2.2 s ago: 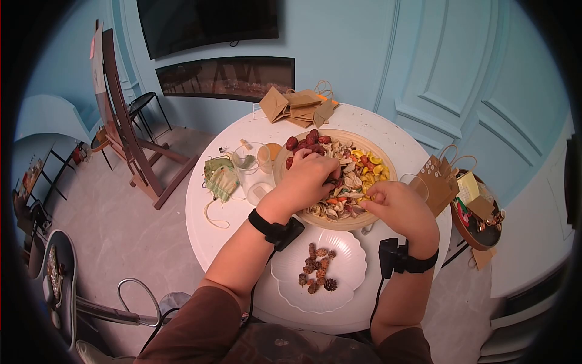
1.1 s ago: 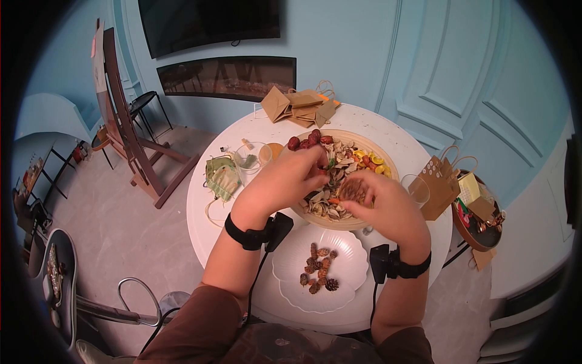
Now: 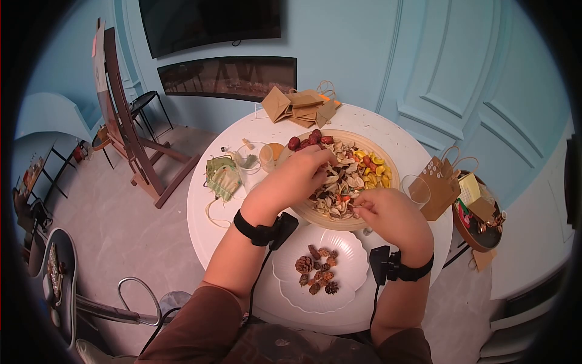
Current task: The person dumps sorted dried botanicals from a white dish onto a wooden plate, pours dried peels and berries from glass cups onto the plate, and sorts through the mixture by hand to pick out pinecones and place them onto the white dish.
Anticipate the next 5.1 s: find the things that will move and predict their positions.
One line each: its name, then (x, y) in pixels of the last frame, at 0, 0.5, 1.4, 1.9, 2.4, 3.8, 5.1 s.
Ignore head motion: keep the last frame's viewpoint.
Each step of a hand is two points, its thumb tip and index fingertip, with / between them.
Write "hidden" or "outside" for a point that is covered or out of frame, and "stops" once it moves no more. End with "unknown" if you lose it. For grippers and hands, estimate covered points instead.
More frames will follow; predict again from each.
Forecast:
left hand: (325, 175)/(332, 164) (326, 175)/(330, 169) (322, 181)/(326, 174) (324, 184)/(331, 178) (317, 187)/(326, 185) (317, 194)/(324, 187) (321, 184)/(322, 179)
right hand: (357, 212)/(361, 209) (344, 219)/(340, 215) (354, 197)/(351, 189) (358, 197)/(348, 190) (355, 196)/(349, 190) (352, 198)/(350, 191) (341, 205)/(338, 204)

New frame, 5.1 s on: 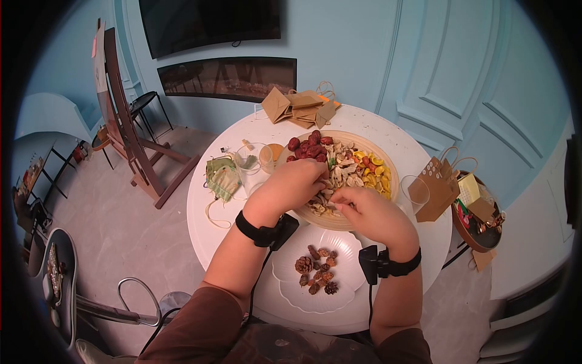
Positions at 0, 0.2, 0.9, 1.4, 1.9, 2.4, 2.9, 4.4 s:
left hand: (321, 185)/(321, 179) (322, 181)/(324, 176) (333, 226)/(339, 222) (341, 215)/(350, 196) (340, 215)/(348, 200) (340, 216)/(349, 200) (342, 208)/(347, 198) (344, 211)/(348, 204)
right hand: (340, 206)/(338, 204) (351, 192)/(348, 187) (368, 202)/(368, 206) (370, 195)/(366, 197) (363, 196)/(358, 195) (369, 194)/(363, 193) (367, 193)/(363, 192) (362, 198)/(357, 196)

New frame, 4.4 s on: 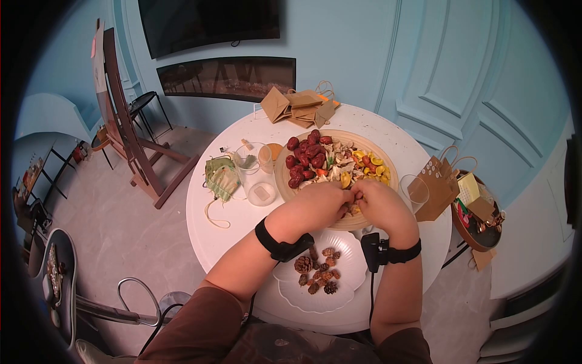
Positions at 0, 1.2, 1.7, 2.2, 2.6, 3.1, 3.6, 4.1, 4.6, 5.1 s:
pale yellow dried peel: hidden hidden hidden (367, 192) (367, 192) (367, 192) (367, 192) (363, 192) (360, 192) (407, 175)
left hand: (344, 210)/(347, 203) (335, 202)/(330, 197) (328, 217)/(326, 215) (318, 187)/(316, 185) (306, 165)/(303, 162) (303, 159)/(299, 152) (307, 175)/(300, 165) (304, 183)/(297, 173) (302, 184)/(296, 172) (323, 164)/(323, 158)
right hand: (361, 198)/(357, 196) (358, 205)/(356, 203) (369, 192)/(368, 187) (342, 227)/(345, 227) (326, 238)/(330, 234) (380, 188)/(385, 186) (368, 203)/(379, 194) (367, 203)/(376, 197) (365, 202)/(374, 199) (407, 183)/(415, 182)

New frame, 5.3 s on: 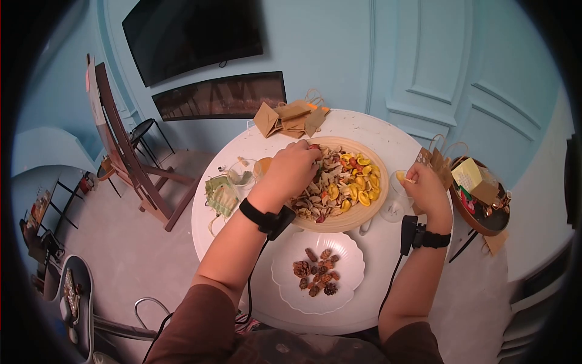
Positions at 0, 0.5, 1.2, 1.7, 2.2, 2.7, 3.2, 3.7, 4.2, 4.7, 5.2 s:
pale yellow dried peel: (401, 177) (393, 206) (393, 206) (393, 206) (393, 206) (393, 206) (393, 206) (393, 206) (393, 206) hidden hidden
pale dried sprig with green leaf: hidden hidden hidden hidden (303, 182) (308, 226) (312, 250) stops
small yellow dried peel: hidden hidden hidden hidden hidden (389, 168) (408, 177) (398, 183) (392, 209) hidden hidden
left hand: (316, 164)/(317, 159) (320, 169)/(322, 164) (320, 159)/(318, 156) (314, 164)/(308, 159) (312, 183)/(310, 176) (313, 229)/(316, 220) (311, 177)/(309, 166) (307, 181)/(304, 170) (321, 193)/(319, 182) (330, 212)/(336, 202) (328, 212)/(333, 201)
right hand: (403, 182)/(412, 180) (400, 179)/(407, 176) (376, 185)/(379, 183) (377, 181)/(381, 179) (382, 179)/(387, 178) (394, 175)/(398, 175) (412, 180)/(417, 181) (402, 184)/(407, 185) (397, 183)/(403, 182) (361, 203)/(363, 195) (350, 212)/(349, 207)

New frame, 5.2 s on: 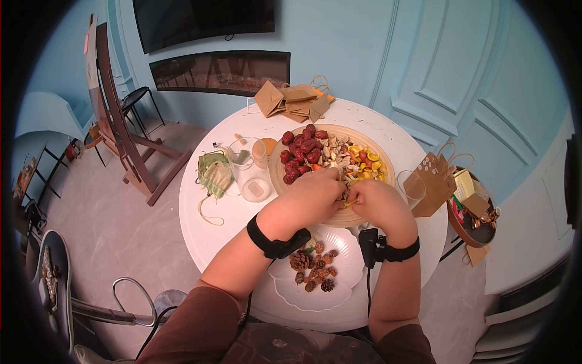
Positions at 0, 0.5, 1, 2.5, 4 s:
bunch of yellow dried peels: (351, 202) (369, 189) (370, 182) (404, 169) (396, 208)
left hand: (336, 204)/(341, 194) (338, 199)/(343, 186) (334, 190)/(340, 175) (315, 154)/(315, 135) (296, 143)/(301, 128)
right hand: (357, 207)/(357, 201) (361, 191)/(366, 189) (363, 181)/(366, 170) (407, 160)/(409, 166) (396, 169)/(403, 159)

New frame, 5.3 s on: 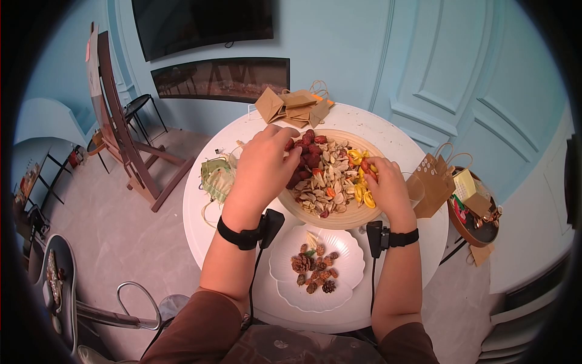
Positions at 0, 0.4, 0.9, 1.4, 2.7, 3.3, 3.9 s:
red-orange dried pod: (366, 167) (366, 166) (364, 166) (364, 165) (408, 182) hidden hidden
left hand: (297, 151)/(295, 138) (304, 154)/(302, 143) (309, 159)/(308, 147) (310, 161)/(308, 148) (335, 211)/(344, 195) (334, 203)/(338, 194) (328, 181)/(334, 171)
right hand: (369, 175)/(371, 163) (369, 175)/(372, 168) (366, 176)/(371, 170) (365, 174)/(371, 168) (411, 187)/(415, 187) (383, 192)/(386, 180) (373, 193)/(374, 185)

